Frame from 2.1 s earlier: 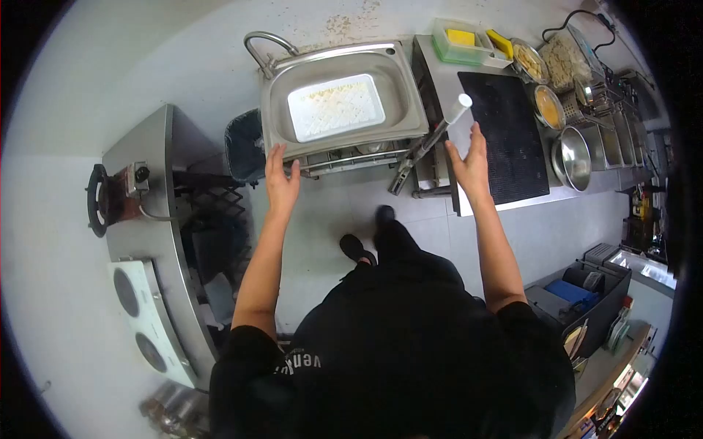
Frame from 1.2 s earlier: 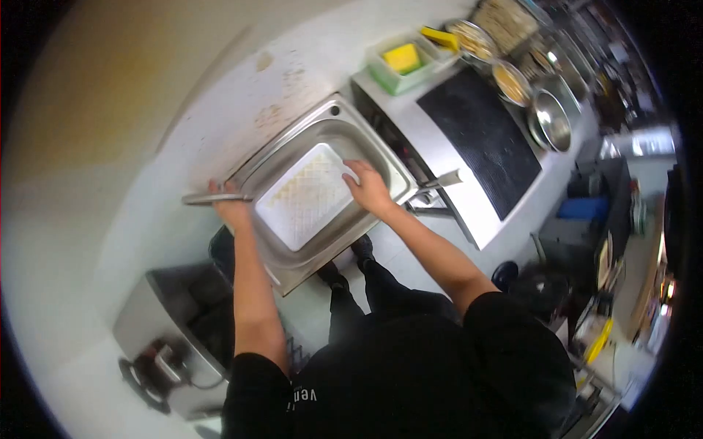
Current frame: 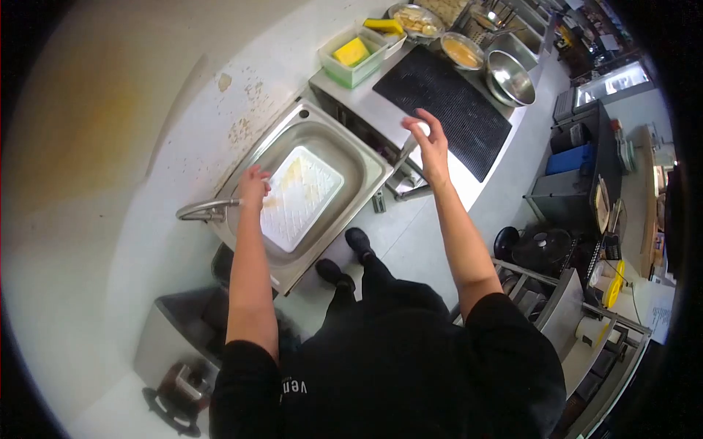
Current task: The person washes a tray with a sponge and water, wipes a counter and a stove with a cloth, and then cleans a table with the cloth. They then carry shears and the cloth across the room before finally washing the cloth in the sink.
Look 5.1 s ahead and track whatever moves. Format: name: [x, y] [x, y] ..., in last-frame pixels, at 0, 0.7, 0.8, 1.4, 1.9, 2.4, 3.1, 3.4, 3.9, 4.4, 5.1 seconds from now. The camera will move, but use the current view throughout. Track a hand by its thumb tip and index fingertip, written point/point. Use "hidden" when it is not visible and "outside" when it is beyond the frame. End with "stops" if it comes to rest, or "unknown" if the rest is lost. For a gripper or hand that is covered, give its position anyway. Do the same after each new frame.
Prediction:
white rectangular tray: [298, 196] [298, 196] [298, 196] [302, 192] [271, 206] [293, 178] [274, 221] [265, 211] [278, 157] [300, 157] [276, 177]
metal mop with white grip: [402, 157] [425, 181] [426, 182] [424, 191] stops
left hand: [254, 162]/[263, 165] [262, 170]/[269, 178] [260, 171]/[268, 183] [275, 217]/[276, 223] [235, 223]/[240, 224] [272, 208]/[273, 213] [239, 221]/[238, 220] [227, 236]/[233, 231] [223, 191]/[227, 188] [249, 176]/[256, 176] [254, 192]/[250, 185]
right hand: [413, 121]/[418, 109] [451, 153]/[451, 165] [462, 151]/[459, 160] [407, 184]/[415, 165] [348, 194]/[352, 172] [305, 142]/[302, 127] [252, 214]/[252, 203] [289, 156]/[292, 137] [302, 142]/[290, 130] [342, 120]/[342, 112] [349, 60]/[348, 54]

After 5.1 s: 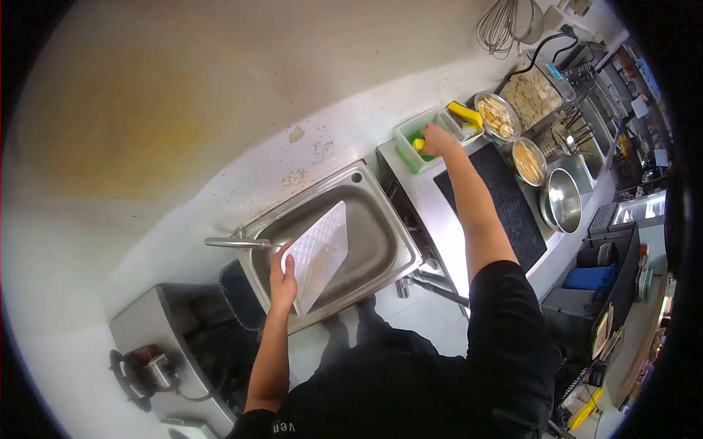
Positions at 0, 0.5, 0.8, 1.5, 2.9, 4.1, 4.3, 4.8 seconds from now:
white rectangular tray: [316, 256] [332, 252] [344, 267] [307, 291] [294, 299] [284, 284] [270, 281] [295, 287]
yellow sponge: [420, 144] [393, 161] [304, 245] [284, 240] [279, 236] [315, 193] [318, 186] [245, 243]
left hand: [290, 253]/[288, 242] [308, 259]/[302, 238] [310, 272]/[307, 249] [279, 273]/[277, 256] [267, 271]/[265, 245] [260, 353]/[253, 309] [222, 332]/[243, 288] [266, 249]/[252, 217]
right hand: [423, 143]/[424, 135] [394, 145]/[394, 130] [306, 237]/[313, 218] [291, 226]/[285, 223] [294, 206]/[289, 199] [329, 174]/[323, 172] [339, 164]/[330, 163] [247, 232]/[252, 202]

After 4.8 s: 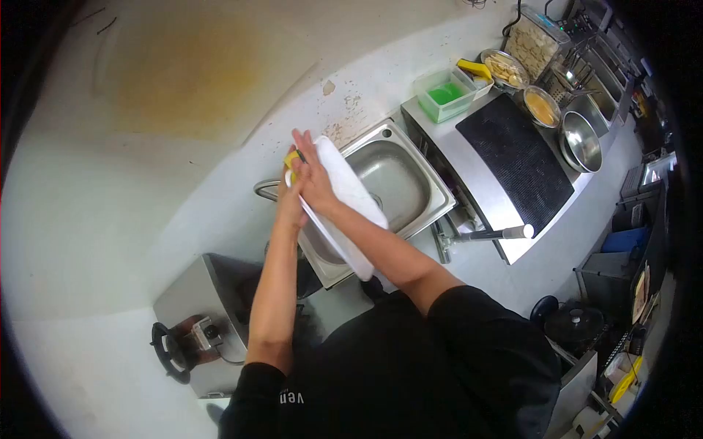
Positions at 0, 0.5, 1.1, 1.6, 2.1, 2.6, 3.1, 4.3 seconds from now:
white rectangular tray: [337, 205] [336, 198] [339, 209] [346, 188] [339, 203] [354, 196] [352, 193] [372, 207]
yellow sponge: [292, 164] [314, 169] [317, 186] [320, 191] [319, 185] [336, 161] [324, 176] [349, 205]
left hand: [311, 166]/[297, 151] [308, 165]/[308, 151] [322, 193]/[322, 178] [317, 181]/[329, 176] [307, 158]/[319, 150] [323, 170]/[329, 160] [308, 163]/[324, 156] [316, 195]/[333, 190]
right hand: [294, 154]/[297, 132] [314, 151]/[324, 136] [313, 185]/[316, 158] [316, 187]/[327, 167] [317, 194]/[323, 161] [336, 144]/[348, 132] [325, 169]/[326, 152] [331, 216]/[325, 209]

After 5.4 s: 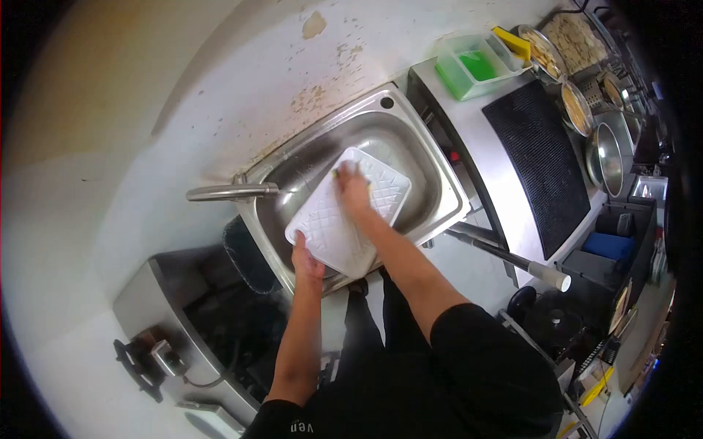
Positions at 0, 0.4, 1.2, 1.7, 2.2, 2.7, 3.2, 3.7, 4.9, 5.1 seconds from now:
white rectangular tray: [348, 213] [347, 216] [349, 212] [346, 208] [349, 208] [340, 210] [366, 202] [351, 231] [330, 244] [320, 258]
yellow sponge: [350, 180] [350, 176] [356, 170] [354, 187] [324, 240] [370, 170] [318, 226] [364, 170] [275, 245] [367, 172]
left hand: [298, 227]/[308, 218] [294, 230]/[303, 219] [294, 228]/[303, 215] [295, 229]/[309, 223] [294, 230]/[306, 224] [287, 223]/[289, 217] [342, 252]/[333, 236] [327, 265]/[318, 258] [318, 267]/[308, 253] [283, 288]/[274, 273]
right hand: [340, 176]/[340, 166] [345, 174]/[346, 159] [356, 176]/[354, 160] [350, 195]/[349, 180] [319, 248]/[318, 238] [371, 188]/[364, 172] [314, 223]/[324, 218] [366, 149]/[362, 159] [273, 219]/[279, 219] [372, 140]/[372, 154]

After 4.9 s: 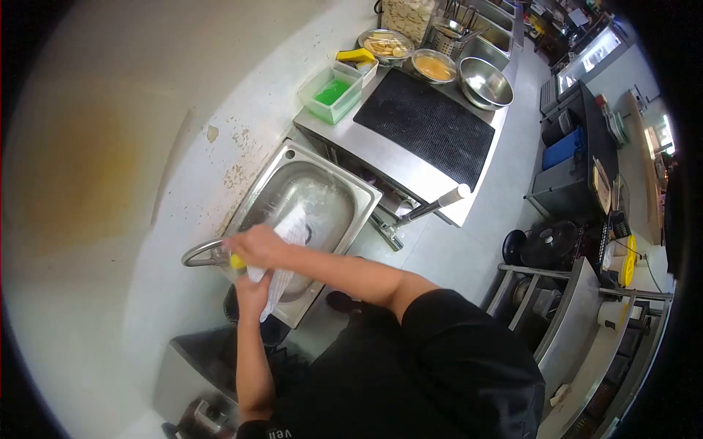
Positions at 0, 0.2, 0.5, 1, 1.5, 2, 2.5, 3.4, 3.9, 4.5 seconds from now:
white rectangular tray: [280, 258] [274, 266] [282, 257] [285, 249] [305, 226] stops
yellow sponge: [237, 260] [283, 203] [293, 219] [273, 243] [283, 220] [271, 242] [267, 244] [273, 252] [276, 257] [255, 230]
left hand: [271, 269]/[264, 265] [253, 288]/[246, 283] [259, 257]/[259, 255] [250, 255]/[251, 255] [235, 245]/[218, 251] [225, 244]/[214, 239] [244, 244]/[231, 233] [257, 231]/[263, 228] [251, 212]/[259, 217] [260, 225]/[250, 225]
right hand: [229, 243]/[235, 246] [274, 182]/[283, 192] [289, 220]/[293, 213] [274, 252]/[268, 239] [281, 215]/[281, 207] [276, 212]/[263, 223] [270, 222]/[255, 231] [258, 224]/[263, 234] [261, 225]/[261, 223] [258, 216]/[250, 223]

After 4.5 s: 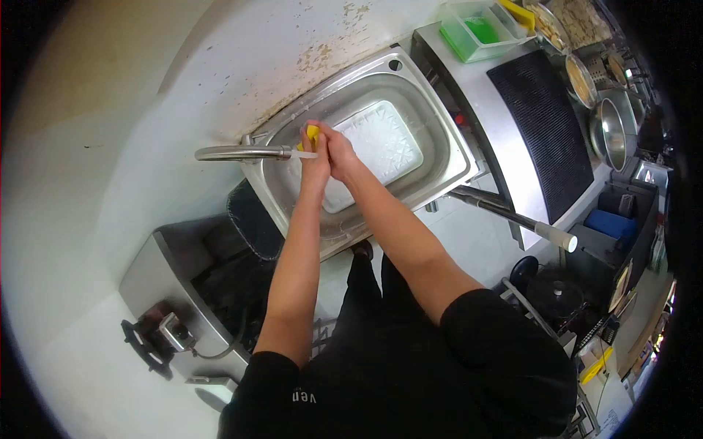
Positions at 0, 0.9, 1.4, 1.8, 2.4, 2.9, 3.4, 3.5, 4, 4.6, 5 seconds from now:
white rectangular tray: [369, 153] [369, 153] [369, 153] [351, 157] [316, 178] [300, 183] [306, 184] [308, 181] [310, 177] [311, 177] [315, 169]
yellow sponge: [310, 135] [318, 162] [336, 170] [402, 144] [320, 146] [310, 148] [296, 159] [305, 164] [297, 138] [292, 155] [295, 136]
left hand: [319, 132]/[303, 124] [292, 154]/[301, 150] [333, 116]/[334, 111] [303, 163]/[308, 170] [264, 182]/[276, 179] [249, 195]/[265, 187] [256, 192]/[271, 185] [257, 190]/[272, 184] [258, 187]/[275, 180] [259, 184]/[274, 178] [259, 177]/[274, 174]
right hand: [323, 121]/[307, 126] [312, 134]/[309, 142] [336, 138]/[340, 131] [390, 147]/[409, 127] [312, 150]/[328, 126] [303, 139]/[300, 130] [301, 116]/[279, 133] [337, 118]/[295, 126] [289, 127]/[281, 115] [317, 113]/[288, 111] [284, 134]/[275, 131]

